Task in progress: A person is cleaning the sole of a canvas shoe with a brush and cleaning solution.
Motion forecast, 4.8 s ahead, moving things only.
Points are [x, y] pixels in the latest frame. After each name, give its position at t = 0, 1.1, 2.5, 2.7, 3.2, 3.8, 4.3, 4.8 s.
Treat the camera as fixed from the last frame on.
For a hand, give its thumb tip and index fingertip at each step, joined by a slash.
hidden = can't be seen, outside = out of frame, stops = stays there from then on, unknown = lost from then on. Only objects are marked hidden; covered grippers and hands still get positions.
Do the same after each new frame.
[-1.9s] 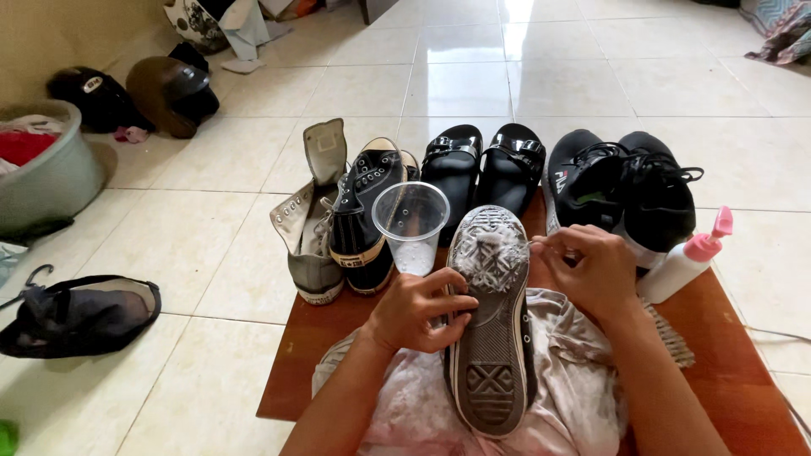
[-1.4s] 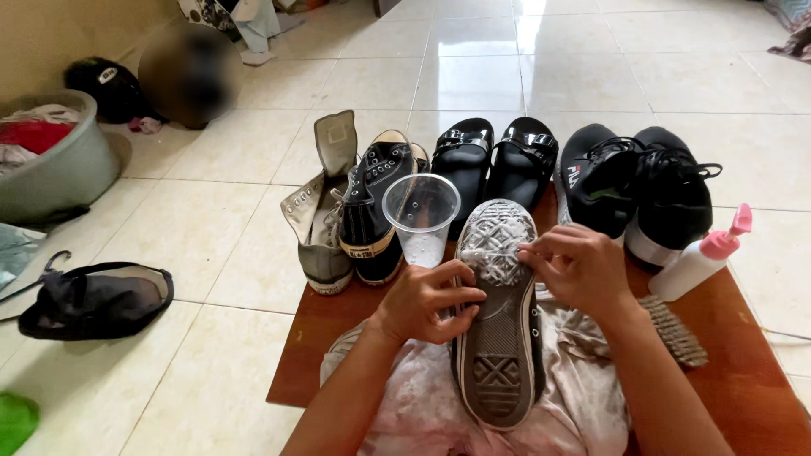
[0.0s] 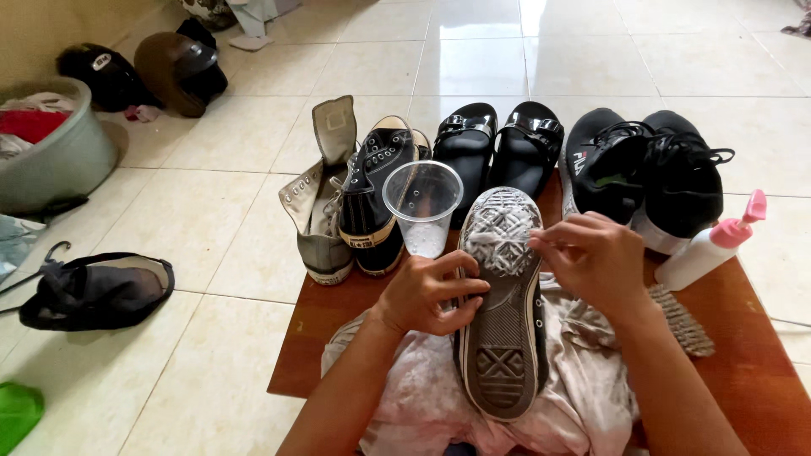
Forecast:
clear plastic toothbrush: [533, 237] [525, 237] [541, 229] [554, 222] [553, 235] [566, 231] [553, 259] [561, 251]
right hand: [533, 238]/[541, 244] [531, 235]/[539, 240] [543, 233]/[551, 235] [562, 229]/[564, 234] [560, 239]/[573, 250] [570, 235]/[582, 242] [553, 259]/[575, 269] [565, 256]/[584, 268]

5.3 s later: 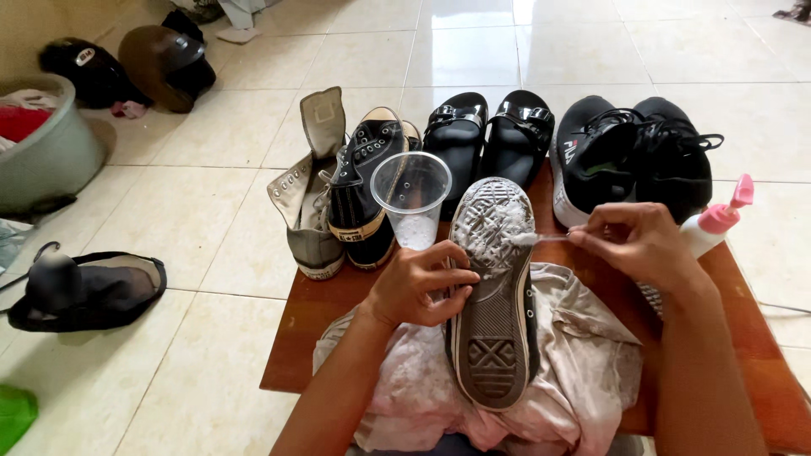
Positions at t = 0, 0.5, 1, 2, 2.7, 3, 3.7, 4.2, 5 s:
clear plastic toothbrush: [565, 237] [553, 255] [569, 238] [561, 253] [549, 260] [538, 284] [541, 277] [559, 248] [565, 240]
right hand: [565, 240]/[589, 254] [561, 252]/[578, 264] [568, 249]/[589, 261] [564, 256]/[580, 262] [556, 262]/[569, 267] [547, 282]/[559, 284] [550, 272]/[564, 279] [563, 249]/[582, 261] [565, 243]/[582, 255]

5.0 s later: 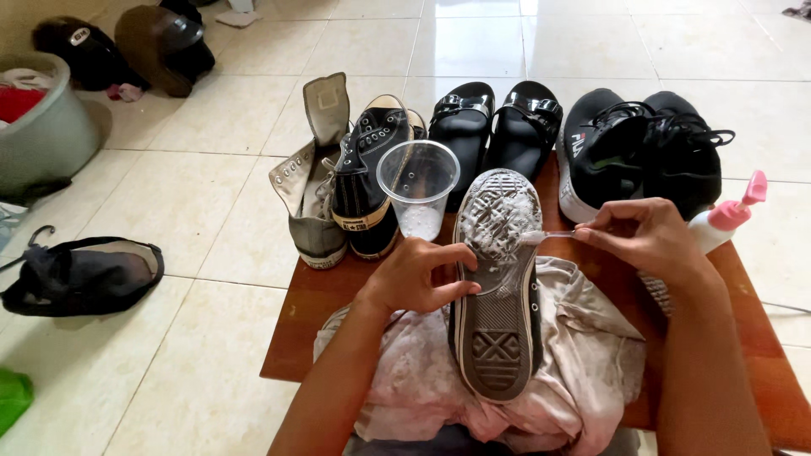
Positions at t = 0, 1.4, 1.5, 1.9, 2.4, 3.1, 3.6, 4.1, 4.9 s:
clear plastic toothbrush: [573, 233] [452, 169] [444, 169] [413, 178] [406, 149] [501, 173] [543, 198] [521, 264] [521, 256]
left hand: [478, 291]/[471, 272] [469, 276]/[444, 278] [463, 274]/[445, 278] [465, 274]/[435, 277] [469, 275]/[434, 277] [469, 277]/[431, 277] [471, 286]/[430, 282] [472, 293]/[426, 282] [471, 297]/[423, 284]
right hand: [572, 236]/[590, 249] [451, 179]/[466, 167] [443, 178]/[453, 170] [421, 163]/[414, 173] [415, 165]/[397, 156] [525, 177]/[516, 168] [551, 207]/[537, 192] [538, 264]/[516, 252] [537, 264]/[513, 252]

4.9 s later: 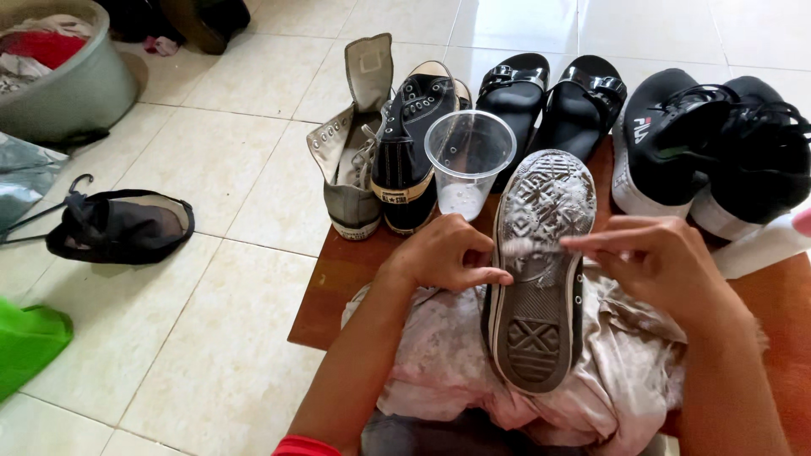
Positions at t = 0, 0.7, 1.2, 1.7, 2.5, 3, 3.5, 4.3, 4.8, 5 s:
clear plastic toothbrush: [570, 244] [563, 262] [572, 215] [567, 234] [554, 268] [568, 224] [566, 229] [557, 255] [591, 207] [575, 230]
left hand: [510, 283]/[459, 265] [510, 288]/[460, 267] [511, 290]/[465, 269] [510, 291]/[461, 266] [510, 292]/[459, 267] [508, 293]/[461, 269] [507, 291]/[458, 267] [509, 293]/[456, 264] [515, 287]/[481, 272] [518, 287]/[489, 271]
right hand: [587, 255]/[562, 239] [584, 265]/[558, 247] [586, 233]/[568, 213] [585, 251]/[563, 234] [575, 267]/[548, 253] [581, 238]/[561, 224] [579, 248]/[558, 229] [581, 259]/[557, 241] [609, 223]/[597, 215] [599, 245]/[582, 234]

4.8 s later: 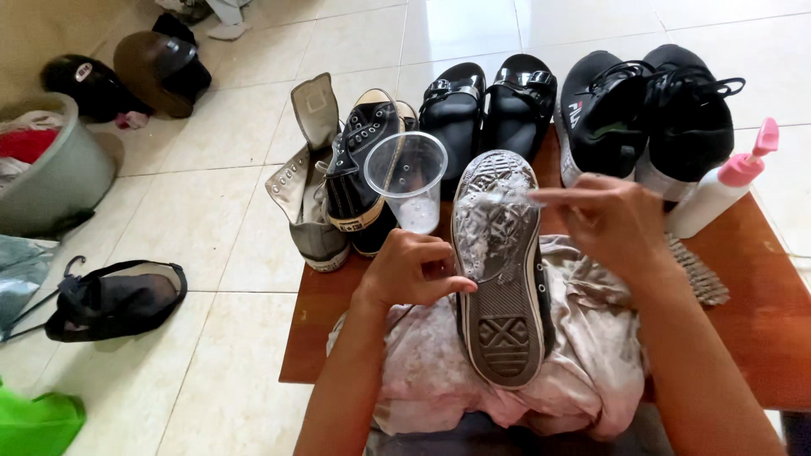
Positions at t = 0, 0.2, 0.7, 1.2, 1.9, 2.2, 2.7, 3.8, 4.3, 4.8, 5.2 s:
clear plastic toothbrush: [536, 196] [525, 221] [511, 227] [540, 195] [526, 229] [530, 230] [524, 251] [529, 248] [524, 248] [550, 235] [551, 231]
left hand: [476, 287]/[444, 279] [478, 287]/[450, 277] [480, 288]/[448, 273] [478, 290]/[447, 272] [473, 283]/[472, 252] [472, 283]/[460, 256] [471, 289]/[447, 266] stops
right hand: [556, 209]/[543, 203] [550, 231]/[532, 224] [537, 221]/[510, 216] [561, 200]/[539, 188] [556, 228]/[529, 219] [556, 228]/[530, 222] [547, 253]/[529, 246] [539, 241]/[539, 238] [540, 227]/[554, 236] [567, 214]/[586, 230] [567, 213]/[587, 228]

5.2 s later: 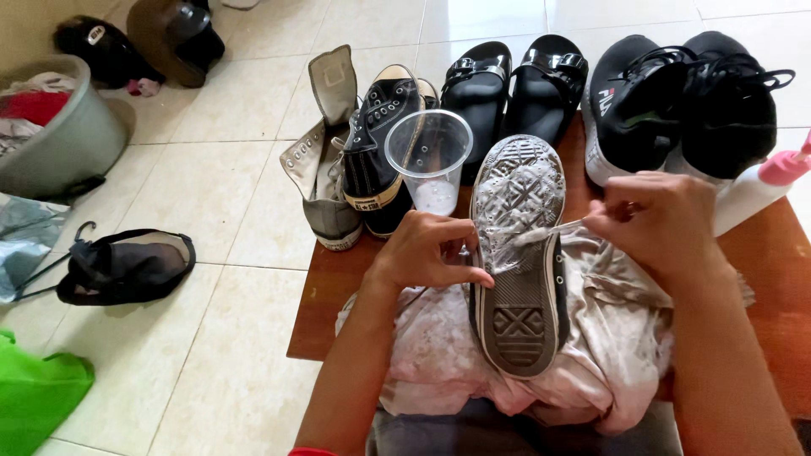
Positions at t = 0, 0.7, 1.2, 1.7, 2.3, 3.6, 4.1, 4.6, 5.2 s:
clear plastic toothbrush: [577, 223] [554, 237] [594, 222] [565, 238] [568, 222] [569, 228] [548, 248] [572, 226] [577, 230]
right hand: [595, 205]/[616, 222] [579, 215]/[598, 230] [607, 208]/[633, 226] [579, 221]/[601, 235] [597, 208]/[610, 222] [587, 212]/[606, 230] [565, 226]/[589, 237] [592, 211]/[611, 225] [596, 213]/[622, 226]

